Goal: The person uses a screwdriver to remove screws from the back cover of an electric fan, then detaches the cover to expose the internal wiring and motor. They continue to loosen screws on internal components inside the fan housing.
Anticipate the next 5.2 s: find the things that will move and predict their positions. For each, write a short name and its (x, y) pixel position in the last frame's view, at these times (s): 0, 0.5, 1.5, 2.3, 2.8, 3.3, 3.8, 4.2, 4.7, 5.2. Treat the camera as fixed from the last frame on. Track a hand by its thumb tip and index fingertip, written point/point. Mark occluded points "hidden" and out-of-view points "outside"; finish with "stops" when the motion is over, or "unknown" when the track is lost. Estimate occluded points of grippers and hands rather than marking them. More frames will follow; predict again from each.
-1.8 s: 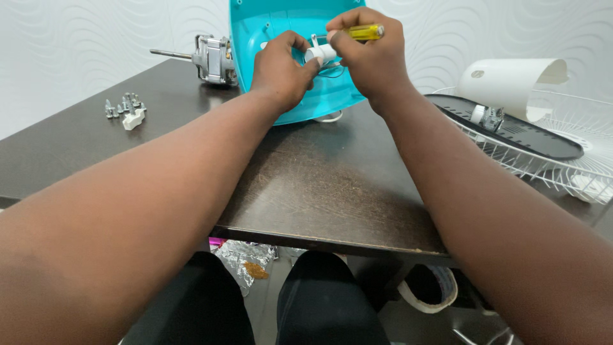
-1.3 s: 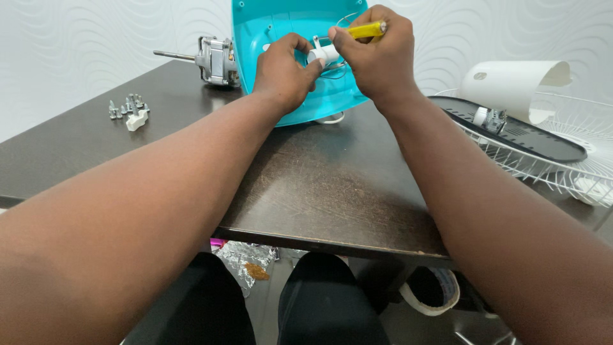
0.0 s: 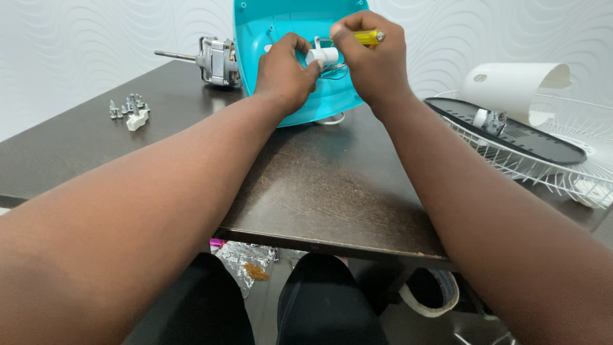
yellow-handled screwdriver: (364, 37) (357, 39) (341, 34) (389, 14) (377, 17) (372, 20) (378, 21) (381, 22) (346, 41) (346, 38)
right hand: (336, 33)/(335, 37) (335, 50)/(330, 41) (323, 39)/(334, 43) (378, 3)/(368, 27) (348, 12)/(360, 25) (345, 28)/(353, 15) (351, 13)/(361, 32) (356, 19)/(355, 26) (322, 40)/(334, 46) (323, 40)/(335, 47)

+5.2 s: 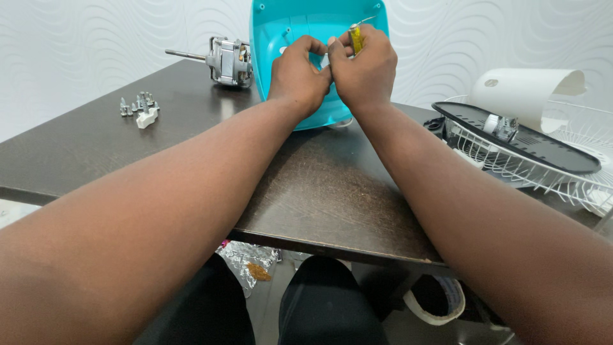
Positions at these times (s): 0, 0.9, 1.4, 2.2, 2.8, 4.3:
yellow-handled screwdriver: (356, 40) (355, 41) (355, 42) (363, 53) (366, 57) (287, 89)
left hand: (335, 67)/(322, 53) (334, 69)/(324, 55) (337, 70)/(324, 56) (335, 70)/(318, 52) (329, 62)/(325, 56) (194, 90)/(186, 86)
right hand: (334, 42)/(345, 49) (334, 46)/(342, 51) (336, 46)/(343, 48) (340, 55)/(340, 62) (335, 58)/(336, 61) (258, 91)/(267, 105)

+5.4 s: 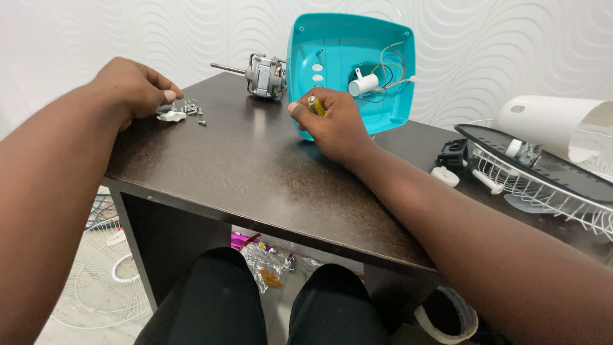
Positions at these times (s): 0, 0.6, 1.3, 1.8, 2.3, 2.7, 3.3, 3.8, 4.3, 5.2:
yellow-handled screwdriver: (316, 106) (317, 106) (329, 97) (341, 90) (362, 81) (387, 75) (402, 74) (399, 76) (395, 77) (400, 82)
white cylindrical capacitor: (363, 85) (363, 85) (363, 85) (363, 85) (359, 82) (357, 80) (366, 83) (369, 79) (378, 75) (372, 86)
teal plastic fan base: (351, 75) (351, 75) (351, 75) (351, 75) (351, 75) (351, 75) (351, 75) (351, 75) (351, 75) (368, 73)
left hand: (176, 94)/(177, 100) (177, 96)/(179, 101) (175, 86)/(176, 88) (241, 53)/(242, 55) (310, 48)/(308, 34) (351, 70)/(351, 59) (364, 90)/(354, 70) (366, 87)/(355, 77) (369, 89)/(360, 79) (344, 45)/(331, 29)
right hand: (292, 108)/(299, 120) (292, 107)/(298, 120) (304, 95)/(308, 107) (316, 86)/(320, 101) (336, 75)/(342, 92) (360, 70)/(365, 84) (376, 76)/(382, 78) (375, 77)/(385, 77) (372, 75)/(384, 73) (377, 81)/(386, 84)

